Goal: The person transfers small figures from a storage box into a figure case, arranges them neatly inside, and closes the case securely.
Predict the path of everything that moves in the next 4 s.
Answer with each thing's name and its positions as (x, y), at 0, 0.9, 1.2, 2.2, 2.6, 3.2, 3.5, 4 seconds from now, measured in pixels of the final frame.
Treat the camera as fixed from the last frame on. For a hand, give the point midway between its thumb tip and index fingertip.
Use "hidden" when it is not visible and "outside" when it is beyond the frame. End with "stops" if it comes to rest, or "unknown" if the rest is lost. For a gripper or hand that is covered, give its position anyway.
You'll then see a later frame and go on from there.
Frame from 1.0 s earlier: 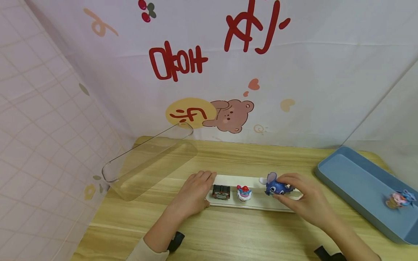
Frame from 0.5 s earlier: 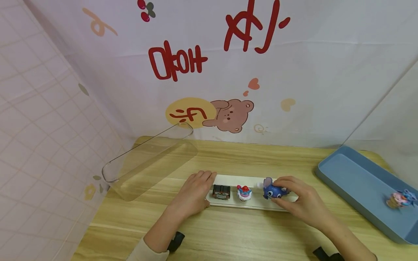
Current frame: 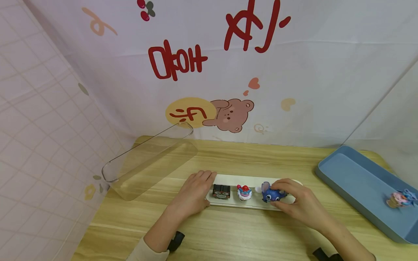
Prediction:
right hand: (273, 199) (269, 201) (268, 201) (271, 199) (284, 193) (321, 184) (340, 183) (374, 177)

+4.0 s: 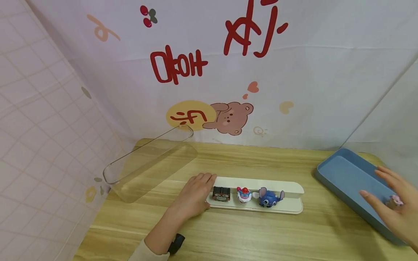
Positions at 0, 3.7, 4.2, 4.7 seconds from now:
blue and pink Stitch ice-cream figure: (396, 201) (393, 191) (383, 189) (372, 187)
right hand: (371, 178) (399, 185) (389, 181) (375, 183)

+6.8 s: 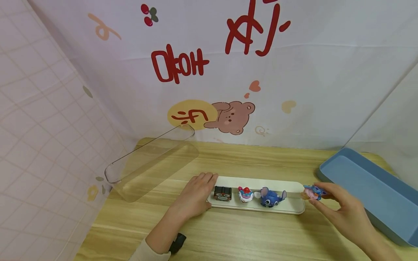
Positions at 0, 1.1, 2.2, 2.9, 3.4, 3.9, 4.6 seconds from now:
blue and pink Stitch ice-cream figure: (313, 193) (300, 200) (296, 200) stops
right hand: (316, 196) (302, 201) (299, 201) (297, 200) (310, 197) (313, 196) (307, 204)

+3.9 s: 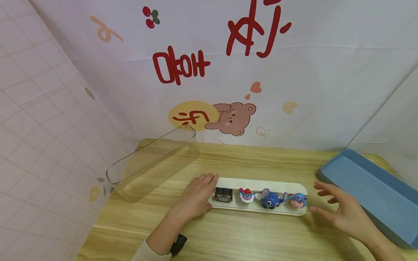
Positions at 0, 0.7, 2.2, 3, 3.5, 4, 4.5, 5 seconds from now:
left hand: (216, 194) (216, 193) (216, 192) (203, 171) (176, 157) (159, 153) (150, 157) (150, 160)
right hand: (314, 197) (308, 205) (305, 208) unknown

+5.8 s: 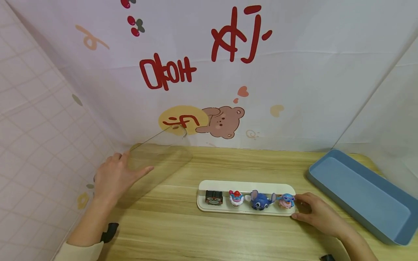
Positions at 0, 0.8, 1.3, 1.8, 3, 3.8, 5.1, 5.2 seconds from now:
clear plastic case cover: (142, 163) (160, 152) (176, 147) (190, 145) (240, 150) (254, 169) (256, 181) (256, 182)
left hand: (139, 162) (153, 153) (167, 148) (183, 147) (226, 150) (240, 167) (245, 176) (245, 177)

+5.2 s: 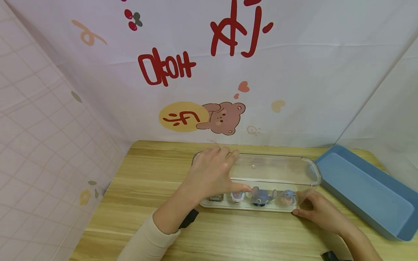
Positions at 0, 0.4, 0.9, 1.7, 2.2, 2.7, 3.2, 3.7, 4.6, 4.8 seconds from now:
clear plastic case cover: (256, 178) (256, 180) (255, 180) (256, 182) (255, 183) (255, 185) stops
left hand: (245, 173) (244, 174) (244, 175) (245, 176) (245, 178) (244, 181) stops

